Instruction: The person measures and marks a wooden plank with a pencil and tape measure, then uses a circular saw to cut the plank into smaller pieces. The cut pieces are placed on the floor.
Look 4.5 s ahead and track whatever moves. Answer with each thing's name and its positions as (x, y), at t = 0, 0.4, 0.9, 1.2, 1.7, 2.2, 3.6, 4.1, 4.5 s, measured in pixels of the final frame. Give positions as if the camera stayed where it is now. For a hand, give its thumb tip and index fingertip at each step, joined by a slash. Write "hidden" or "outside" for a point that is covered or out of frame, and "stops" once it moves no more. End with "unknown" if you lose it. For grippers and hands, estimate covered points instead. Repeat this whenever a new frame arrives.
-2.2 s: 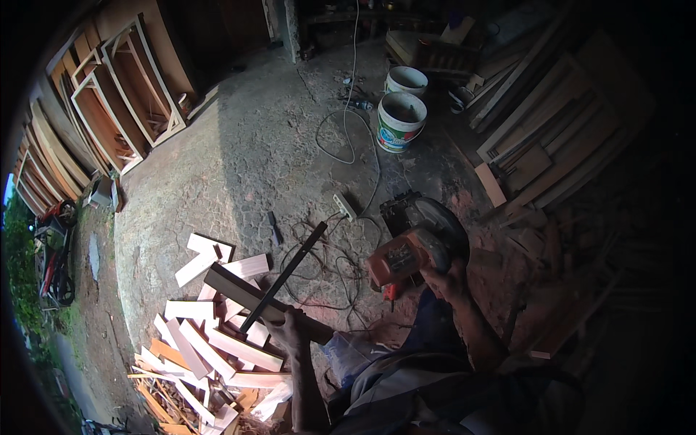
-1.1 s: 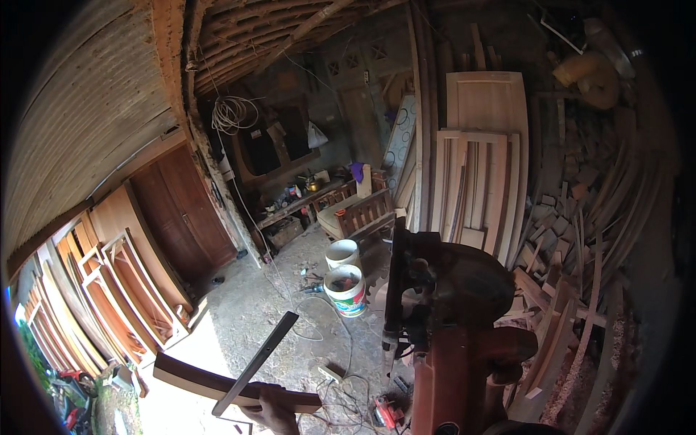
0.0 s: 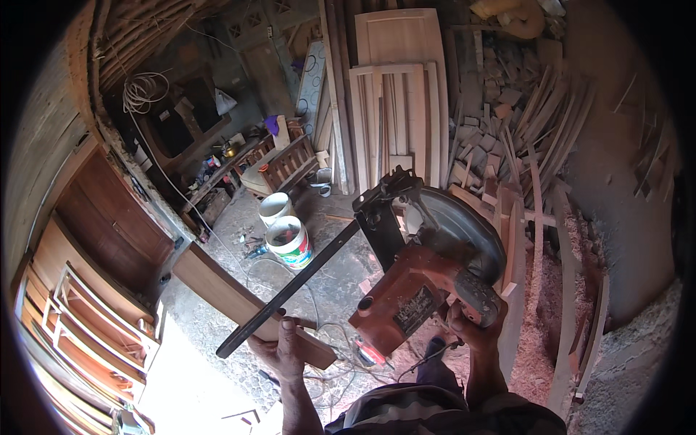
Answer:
red circular saw: (426, 266) (455, 241) (504, 263) (518, 291) (516, 290) (516, 288) (512, 295) stops
wooden saw guide with metal bar: (259, 310) (352, 238) (454, 246) (494, 270) (497, 273) (504, 273) stops
left hand: (285, 321)/(263, 312) (371, 243)/(355, 238) (460, 266)/(457, 255) (457, 282)/(454, 281) (496, 289)/(482, 286) (498, 292)/(491, 288) (497, 288)/(496, 281) stops
right hand: (451, 323)/(458, 287) (467, 292)/(474, 255) (493, 294)/(507, 267) (505, 311)/(523, 296) (504, 304)/(520, 294) (504, 303)/(520, 294) (506, 310)/(514, 308) stops

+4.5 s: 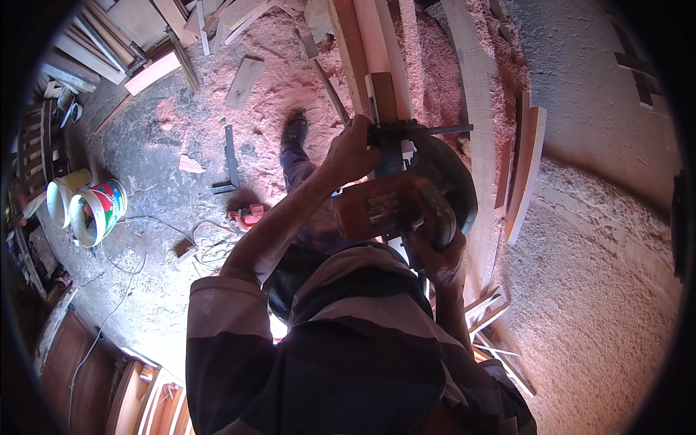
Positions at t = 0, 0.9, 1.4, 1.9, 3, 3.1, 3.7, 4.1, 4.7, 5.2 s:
left hand: (373, 150)/(366, 127) (369, 110)/(402, 98) (391, 100)/(406, 99) (370, 111)/(400, 95) (367, 147)/(356, 134) (365, 147)/(362, 136) (352, 129)/(379, 115) (351, 103)/(398, 72) (359, 112)/(400, 78) (362, 105)/(404, 73)
right hand: (411, 236)/(422, 211) (404, 233)/(417, 205) (412, 233)/(418, 216) (402, 236)/(415, 207) (389, 236)/(413, 189) (389, 235)/(410, 189) (390, 236)/(416, 196) (392, 231)/(404, 211) (398, 238)/(408, 224) (400, 233)/(410, 221)

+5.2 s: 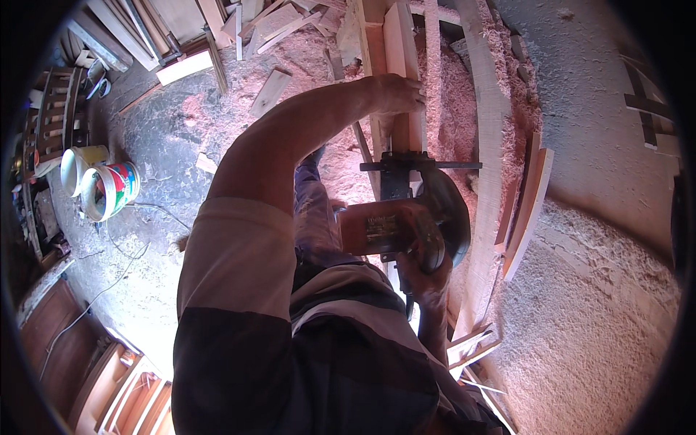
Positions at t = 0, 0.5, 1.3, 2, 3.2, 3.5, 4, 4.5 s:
red circular saw: (408, 215) (405, 208) (410, 174) (414, 147) (413, 114) (413, 102) (399, 82) (402, 60)
wooden saw guide with metal bar: (398, 158) (397, 148) (419, 121) (425, 94) (423, 68) (421, 57) (402, 40) (403, 21)
short pale wooden plank: (406, 74) (398, 68) (395, 61) (396, 51) (395, 45) (397, 34) stops
left hand: (380, 134)/(423, 107) (379, 123)/(420, 101) (366, 94)/(406, 82) (365, 73)/(408, 58) (365, 52)/(403, 42) (364, 50)/(389, 28) (323, 71)/(332, 83) (323, 49)/(337, 54)
right hand: (400, 257)/(411, 247) (396, 248)/(406, 237) (386, 213)/(404, 178) (387, 180)/(404, 148) (382, 137)/(401, 105) (383, 125)/(401, 95) (383, 95)/(399, 75) (384, 67)/(399, 52)

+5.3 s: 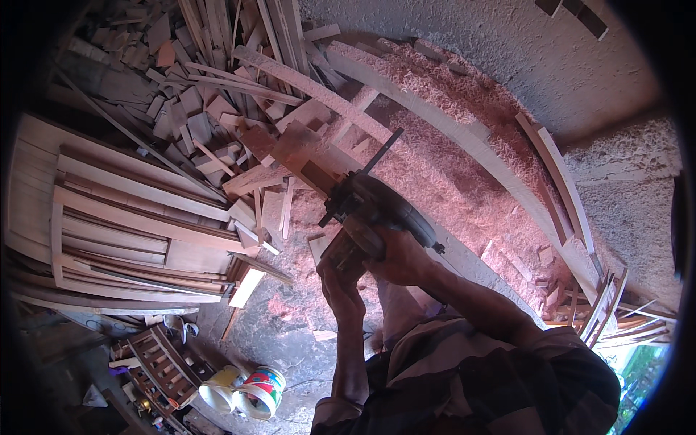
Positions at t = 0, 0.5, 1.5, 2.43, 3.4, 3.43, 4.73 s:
red circular saw: (368, 221) (359, 213) (339, 199) (291, 158) (544, 309) (545, 309) (540, 317)
wooden saw guide with metal bar: (335, 191) (328, 184) (310, 172) (252, 142) (532, 280) (532, 279) (516, 290)
short pale wooden plank: hidden hidden hidden hidden (362, 216) (358, 218) (378, 251)
left hand: (330, 270)/(333, 248) (315, 262)/(325, 244) (299, 245)/(310, 229) (251, 208)/(256, 190) (392, 229)/(370, 218) (389, 230)/(365, 219) (428, 278)/(421, 263)
right hand: (366, 261)/(363, 231) (359, 254)/(357, 226) (338, 236)/(339, 210) (291, 188)/(287, 161) (543, 326)/(543, 312) (544, 327)/(545, 314) (547, 337)/(546, 317)

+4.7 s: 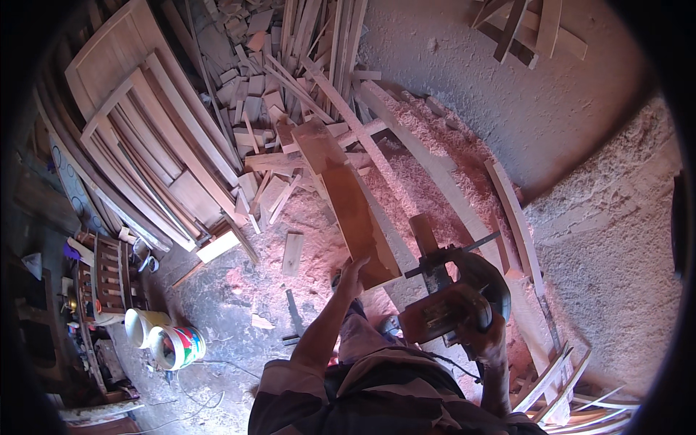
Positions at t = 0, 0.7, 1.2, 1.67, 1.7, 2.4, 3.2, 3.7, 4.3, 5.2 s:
red circular saw: (457, 301) (461, 302) (439, 303) (403, 300) (402, 299) (401, 295) (390, 276) (384, 263) (376, 248) (369, 233)
wooden saw guide with metal bar: (432, 258) (438, 259) (411, 254) (378, 259) (377, 258) (380, 255) (368, 241) (363, 227) (356, 215) (350, 200)
short pale wooden plank: (334, 217) (353, 210) (357, 209) (356, 205) (355, 205) (356, 203) (353, 196) (352, 196) stops
left hand: (366, 260)/(366, 250) (390, 251)/(365, 235) (352, 225)/(345, 209) (357, 238)/(373, 212) (357, 234)/(373, 212) (362, 236)/(374, 214) (353, 226)/(371, 210) (349, 204)/(359, 191) (348, 203)/(361, 191) (339, 194)/(350, 177)
right hand: (463, 326)/(466, 307) (461, 332)/(468, 314) (436, 340)/(444, 313) (401, 332)/(407, 306) (400, 330)/(407, 306) (394, 325)/(401, 301) (389, 309)/(393, 286) (382, 296)/(387, 273) (374, 280)/(379, 259) (362, 261)/(370, 240)

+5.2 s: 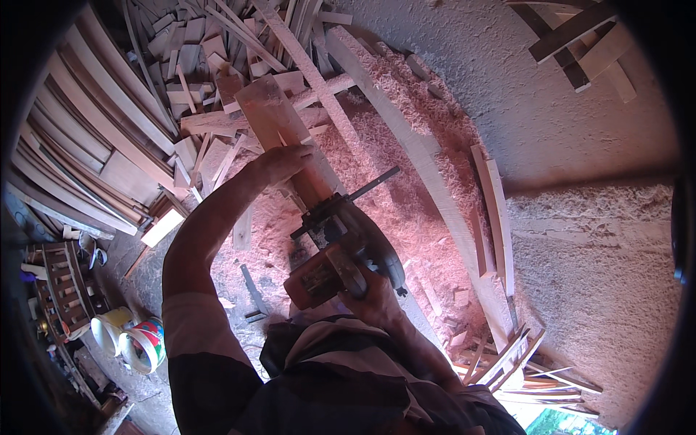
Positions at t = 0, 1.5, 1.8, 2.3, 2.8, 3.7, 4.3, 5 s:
red circular saw: (344, 254) (312, 210) (308, 200) (297, 180) (287, 164) (277, 150) (270, 138) (238, 94)
wooden saw guide with metal bar: (316, 210) (294, 171) (288, 160) (275, 142) (267, 128) (260, 117) (254, 109) (218, 65)
left hand: (294, 178)/(308, 157) (256, 234)/(272, 227) (248, 224)/(265, 218) (240, 207)/(256, 203) (230, 193)/(248, 183) (223, 179)/(239, 173) (214, 167)/(230, 162) (184, 126)/(197, 117)
right hand: (340, 294)/(345, 262) (303, 243)/(309, 215) (296, 232)/(302, 203) (280, 209)/(288, 181) (269, 192)/(279, 164) (260, 175)/(269, 152) (250, 159)/(259, 141) (225, 115)/(228, 95)

